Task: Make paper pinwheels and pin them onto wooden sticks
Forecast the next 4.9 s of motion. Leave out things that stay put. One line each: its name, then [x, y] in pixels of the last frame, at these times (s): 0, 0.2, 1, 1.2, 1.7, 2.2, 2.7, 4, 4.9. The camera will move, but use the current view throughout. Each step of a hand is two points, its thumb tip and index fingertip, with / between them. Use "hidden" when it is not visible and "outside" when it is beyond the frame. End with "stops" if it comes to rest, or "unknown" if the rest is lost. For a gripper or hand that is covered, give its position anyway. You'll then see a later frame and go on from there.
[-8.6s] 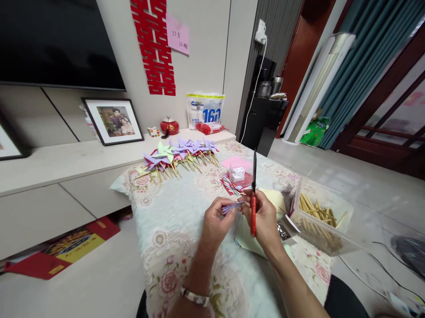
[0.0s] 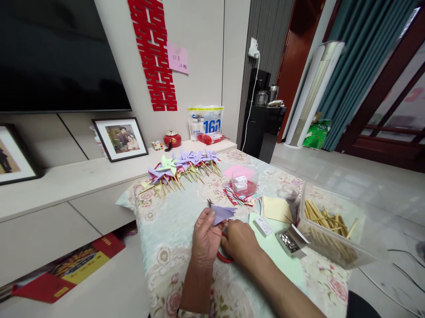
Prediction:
red-handled scissors: [222, 242] [224, 241] [235, 234] stops
purple paper square: [222, 214] [226, 211] [235, 214] [234, 213] [235, 215] [239, 213] [244, 222] [237, 218] [234, 216]
left hand: [215, 213]/[213, 213] [222, 211]/[219, 213] [233, 215]/[230, 210] [226, 209]/[229, 206] [223, 209]/[235, 210] [238, 217]/[233, 212] [239, 220]/[238, 216] [236, 215]/[235, 215] [240, 217]/[237, 214]

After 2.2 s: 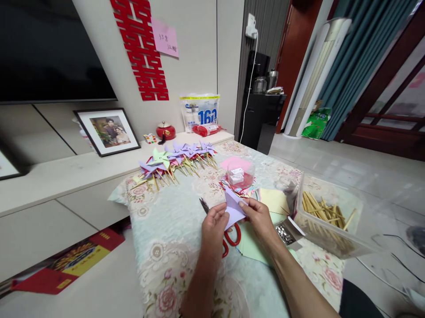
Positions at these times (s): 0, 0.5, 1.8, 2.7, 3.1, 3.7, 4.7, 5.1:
purple paper square: [233, 208] [239, 216] [231, 213] [228, 211] [236, 203] stops
left hand: [232, 212]/[227, 206] [233, 214]/[233, 210] [229, 210]/[229, 209] [233, 212]/[231, 208] [245, 222]/[241, 216] [246, 225]/[242, 217] [246, 229]/[242, 215] [238, 217]/[238, 218]
right hand: [238, 203]/[238, 208] [238, 216]/[235, 204] [241, 202]/[241, 204] [237, 203]/[240, 203] [246, 198]/[249, 200] stops

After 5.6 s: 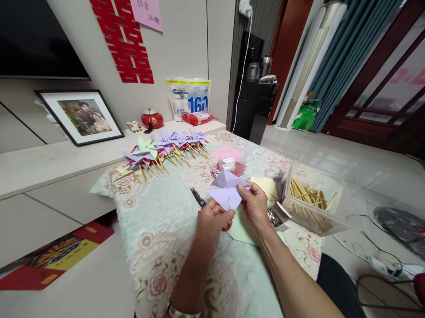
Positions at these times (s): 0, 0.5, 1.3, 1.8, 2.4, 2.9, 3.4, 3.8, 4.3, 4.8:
purple paper square: [227, 190] [229, 189] [230, 188] [229, 191] [217, 186] [216, 203] [215, 200] [216, 201] [217, 201] [225, 200]
left hand: [238, 211]/[231, 199] [230, 201]/[232, 204] [219, 195]/[220, 202] [224, 198]/[225, 196] [212, 194]/[217, 192] [213, 197]/[208, 196] [213, 196]/[207, 193] [216, 198]/[209, 193] [210, 197]/[207, 195] [214, 208]/[215, 183]
right hand: [238, 185]/[242, 187] [239, 184]/[242, 187] [241, 183]/[243, 185] [236, 189]/[236, 188] [218, 208]/[214, 192] [240, 185]/[238, 179] [229, 192]/[234, 180] [228, 194]/[234, 179] [228, 193]/[234, 178] [236, 189]/[240, 177]

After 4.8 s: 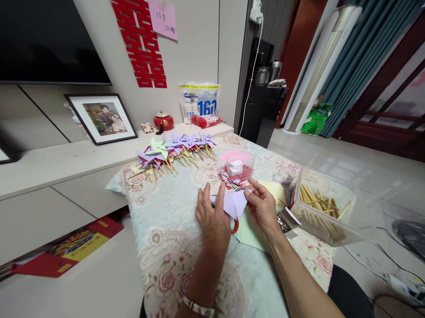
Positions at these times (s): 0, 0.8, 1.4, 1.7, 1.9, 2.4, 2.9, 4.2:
purple paper square: [232, 202] [230, 205] [230, 200] [228, 199] [223, 200] [221, 201] [220, 201] [224, 203]
left hand: [222, 210]/[223, 185] [232, 204]/[231, 202] [230, 201]/[228, 198] [230, 201]/[227, 195] [229, 201]/[224, 194] [226, 202]/[220, 195] [226, 202]/[219, 192] [230, 210]/[227, 201]
right hand: [245, 192]/[248, 180] [251, 190]/[252, 174] [238, 197]/[241, 182] [237, 195]/[242, 183] [236, 196]/[238, 186] [236, 199]/[236, 189] [236, 207]/[234, 197] [232, 210]/[235, 215]

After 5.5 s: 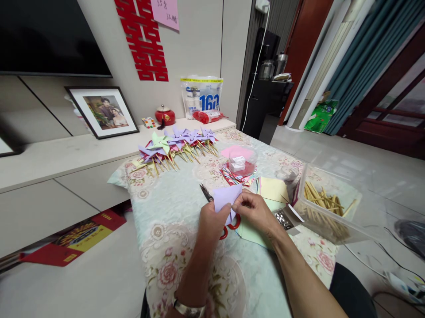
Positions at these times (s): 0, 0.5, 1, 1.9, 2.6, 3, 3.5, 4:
purple paper square: [226, 200] [243, 215] [249, 224] [239, 187] [234, 199] [233, 202] [234, 201] [237, 200]
right hand: [234, 206]/[236, 211] [256, 200]/[253, 171] [257, 224]/[234, 193] [243, 192]/[245, 162] [240, 201]/[239, 171] [238, 204]/[235, 175] [238, 202]/[236, 175] [242, 200]/[240, 174]

